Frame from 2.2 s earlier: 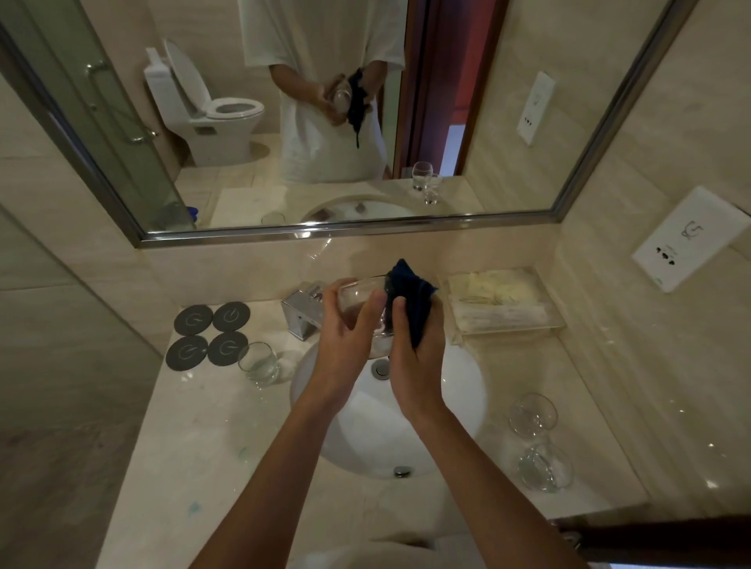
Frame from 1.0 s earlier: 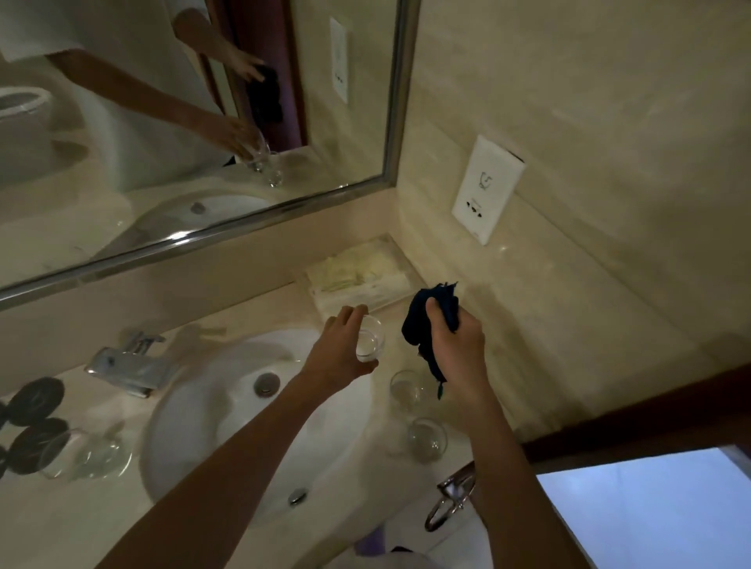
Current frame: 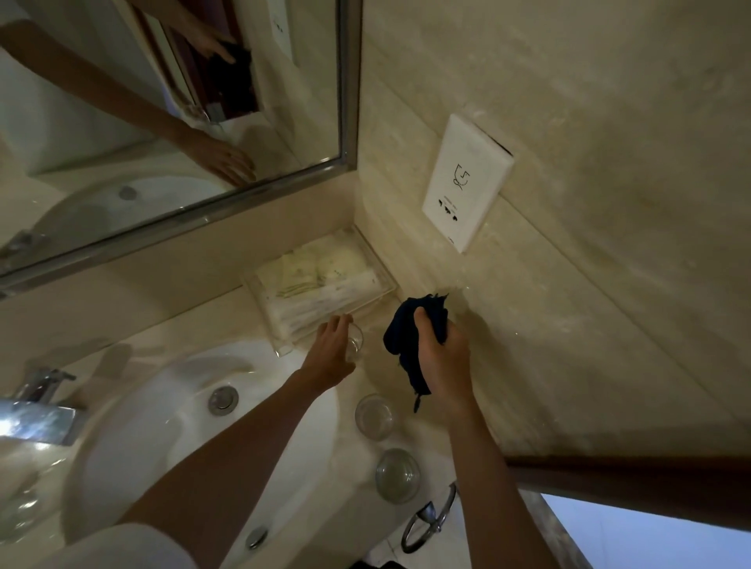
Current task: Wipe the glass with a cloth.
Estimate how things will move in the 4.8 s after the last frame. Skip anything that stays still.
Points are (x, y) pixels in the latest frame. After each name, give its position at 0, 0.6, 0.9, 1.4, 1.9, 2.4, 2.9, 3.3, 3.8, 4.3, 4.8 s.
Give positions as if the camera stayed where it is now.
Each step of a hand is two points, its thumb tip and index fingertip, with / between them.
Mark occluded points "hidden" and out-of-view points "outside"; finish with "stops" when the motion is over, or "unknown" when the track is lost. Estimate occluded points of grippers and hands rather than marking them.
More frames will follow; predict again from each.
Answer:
dark blue cloth: (412, 332) (275, 353) (136, 413) outside (12, 503) (39, 480) (100, 464) (128, 473) (132, 478) (39, 523) outside
clear drinking glass: (16, 504) (16, 504) (16, 504) (16, 504) (6, 511) outside (79, 457) (41, 517) (77, 488) (9, 519) outside
left hand: (352, 368)/(352, 322) (222, 369)/(232, 367) (78, 440)/(92, 436) outside (16, 542)/outside outside (73, 499)/(55, 449) (78, 532)/(57, 477) (68, 516)/(40, 470) outside outside
right hand: (418, 307)/(413, 336) (257, 345)/(269, 342) (127, 420)/(144, 408) outside (15, 508)/(24, 494) (41, 466)/(32, 461) (97, 444)/(97, 440) (123, 449)/(130, 444) (129, 439)/(146, 428) (62, 483)/(4, 495) outside

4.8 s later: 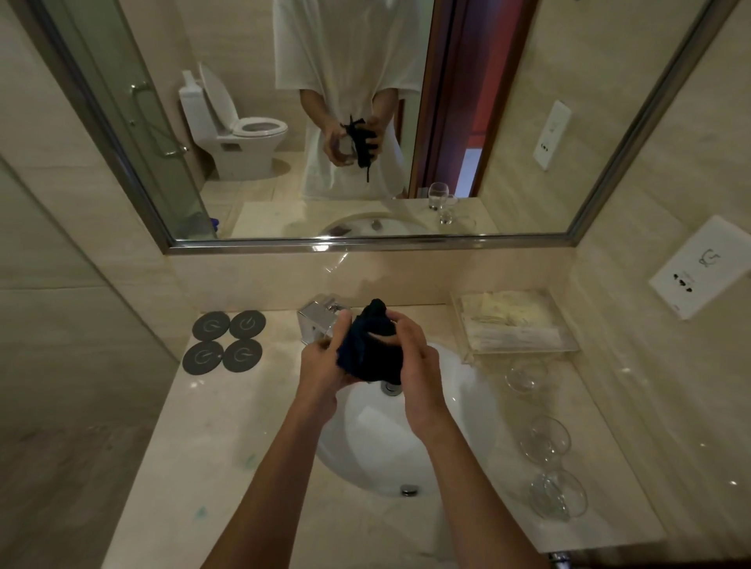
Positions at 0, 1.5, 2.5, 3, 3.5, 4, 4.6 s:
dark blue cloth: (372, 345) (394, 343) (397, 351) (384, 339) (393, 343) (403, 338) (398, 317)
clear drinking glass: (350, 355) (361, 352) (371, 349) (352, 349) (370, 349) (376, 339) (364, 327)
left hand: (350, 314)/(361, 332) (369, 307)/(382, 336) (374, 314)/(380, 323) (349, 305)/(368, 329) (353, 304)/(368, 317) (352, 300)/(371, 319) (355, 295)/(364, 305)
right hand: (397, 321)/(378, 313) (373, 356)/(404, 312) (397, 332)/(393, 321) (367, 358)/(396, 308) (411, 318)/(397, 318) (405, 313)/(383, 329) (378, 314)/(405, 297)

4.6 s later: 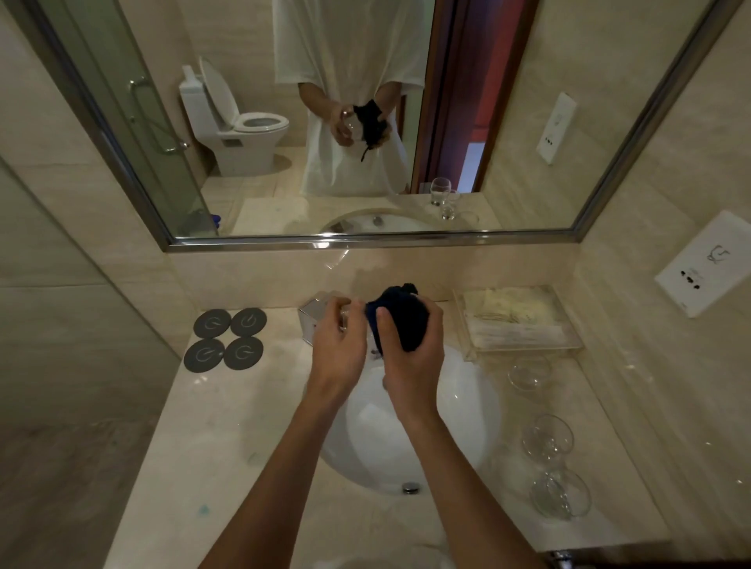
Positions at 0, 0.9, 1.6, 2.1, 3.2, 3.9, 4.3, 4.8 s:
dark blue cloth: (399, 317) (382, 326) (379, 339) (407, 345) (410, 326) (412, 303) (410, 341) (401, 357)
clear drinking glass: (364, 326) (353, 341) (337, 341) (351, 334) (375, 313) (379, 336) (358, 351) (349, 361)
left hand: (355, 294)/(364, 304) (339, 299)/(371, 315) (328, 311)/(345, 333) (330, 304)/(339, 332) (407, 318)/(376, 293) (371, 286)/(389, 309) (370, 294)/(380, 323) (370, 300)/(376, 326)
right hand: (378, 313)/(405, 295) (363, 331)/(402, 299) (364, 365)/(387, 312) (405, 332)/(411, 311) (434, 304)/(400, 293) (398, 303)/(413, 275) (398, 356)/(382, 319) (386, 372)/(371, 355)

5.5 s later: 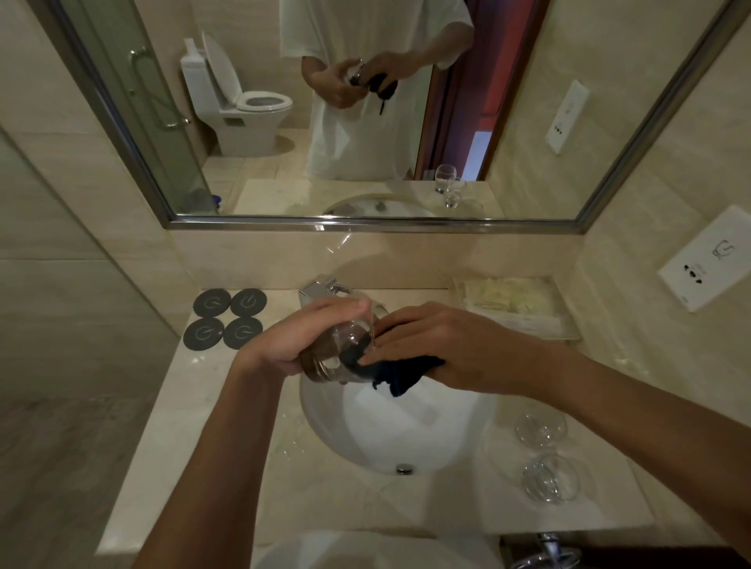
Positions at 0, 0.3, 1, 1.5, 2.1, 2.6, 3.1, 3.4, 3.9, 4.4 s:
dark blue cloth: (395, 368) (401, 361) (404, 356) (409, 356) (398, 361) (402, 333) (389, 338) (396, 336) (413, 335) (439, 349)
clear drinking glass: (340, 350) (349, 342) (365, 339) (356, 337) (354, 341) (368, 299) (367, 304) (363, 302) (372, 307) (387, 313)
left hand: (379, 304)/(386, 329) (379, 292)/(385, 334) (386, 294)/(392, 318) (378, 290)/(387, 316) (380, 294)/(386, 321) (364, 264)/(370, 285) (351, 260)/(360, 287) (339, 272)/(349, 279) (340, 261)/(362, 310) (388, 339)/(375, 296)
right hand: (401, 362)/(362, 346) (395, 372)/(369, 337) (386, 366)/(381, 341) (408, 306)/(383, 337) (381, 378)/(365, 340) (379, 345)/(375, 305) (379, 350)/(355, 305) (373, 345)/(353, 313) (390, 340)/(380, 319) (413, 337)/(396, 323)

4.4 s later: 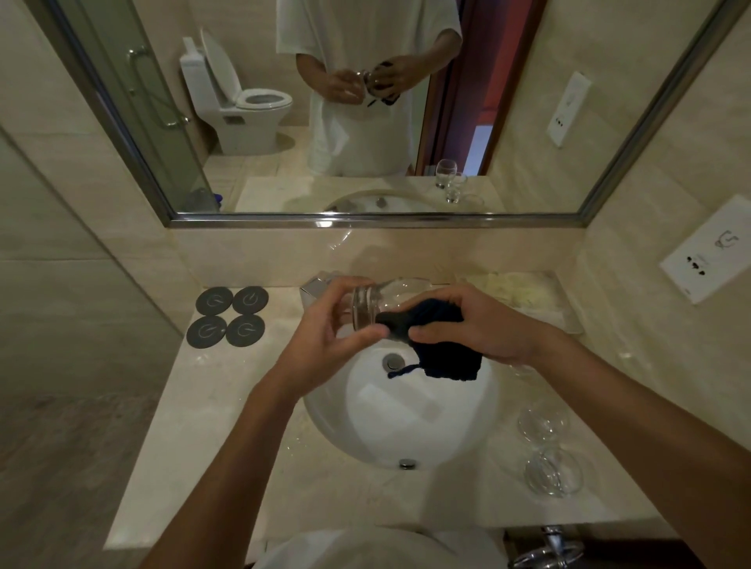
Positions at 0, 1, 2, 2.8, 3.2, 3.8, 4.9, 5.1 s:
dark blue cloth: (439, 343) (409, 353) (414, 346) (428, 368) (441, 308) (401, 331) (392, 330) (408, 341)
clear drinking glass: (387, 307) (373, 316) (376, 315) (370, 338) (362, 324) (367, 340) (379, 355) (376, 350)
left hand: (388, 333)/(375, 291) (343, 295)/(366, 289) (358, 287)/(384, 327) (365, 343)/(361, 307) (321, 302)/(343, 311) (350, 320)/(364, 342) (355, 320)/(370, 352) (355, 301)/(365, 338)
right hand: (413, 331)/(396, 317) (384, 342)/(372, 327) (392, 353)/(377, 331) (399, 355)/(376, 336) (432, 278)/(420, 278) (385, 312)/(373, 293) (384, 337)/(370, 298) (386, 328)/(382, 308)

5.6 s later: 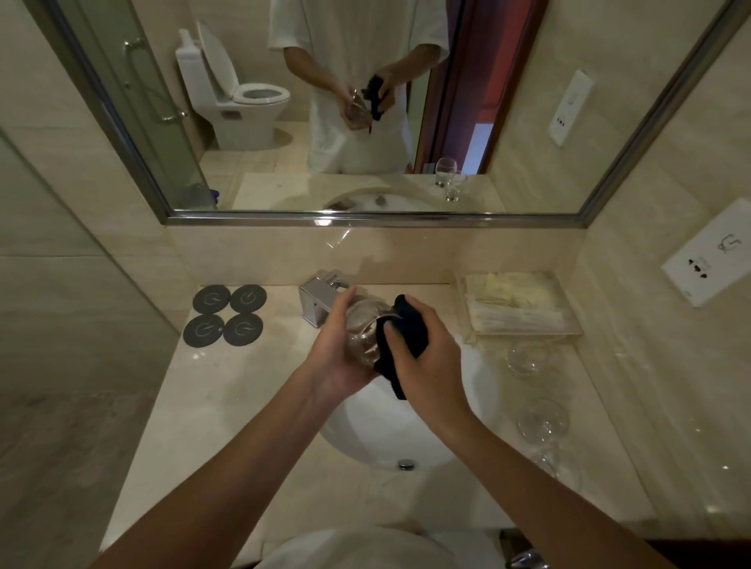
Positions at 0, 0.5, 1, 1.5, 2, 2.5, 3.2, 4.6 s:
dark blue cloth: (401, 340) (398, 317) (416, 341) (482, 369) (543, 421) (617, 451) (619, 463) (647, 461)
clear drinking glass: (370, 332) (380, 355) (369, 336) (444, 366) (506, 422) (503, 462) stops
left hand: (366, 287)/(398, 312) (378, 293)/(409, 321) (347, 307)/(391, 322) (440, 338)/(454, 362) (496, 421)/(503, 404) (496, 456)/(505, 449) (493, 451)/(501, 453) (627, 440)/(638, 429)
right hand: (389, 326)/(402, 295) (382, 292)/(374, 299) (387, 334)/(402, 315) (468, 359)/(478, 357) (533, 415)/(544, 418) (598, 424)/(605, 437) (598, 433)/(608, 442) (632, 463)/(651, 452)

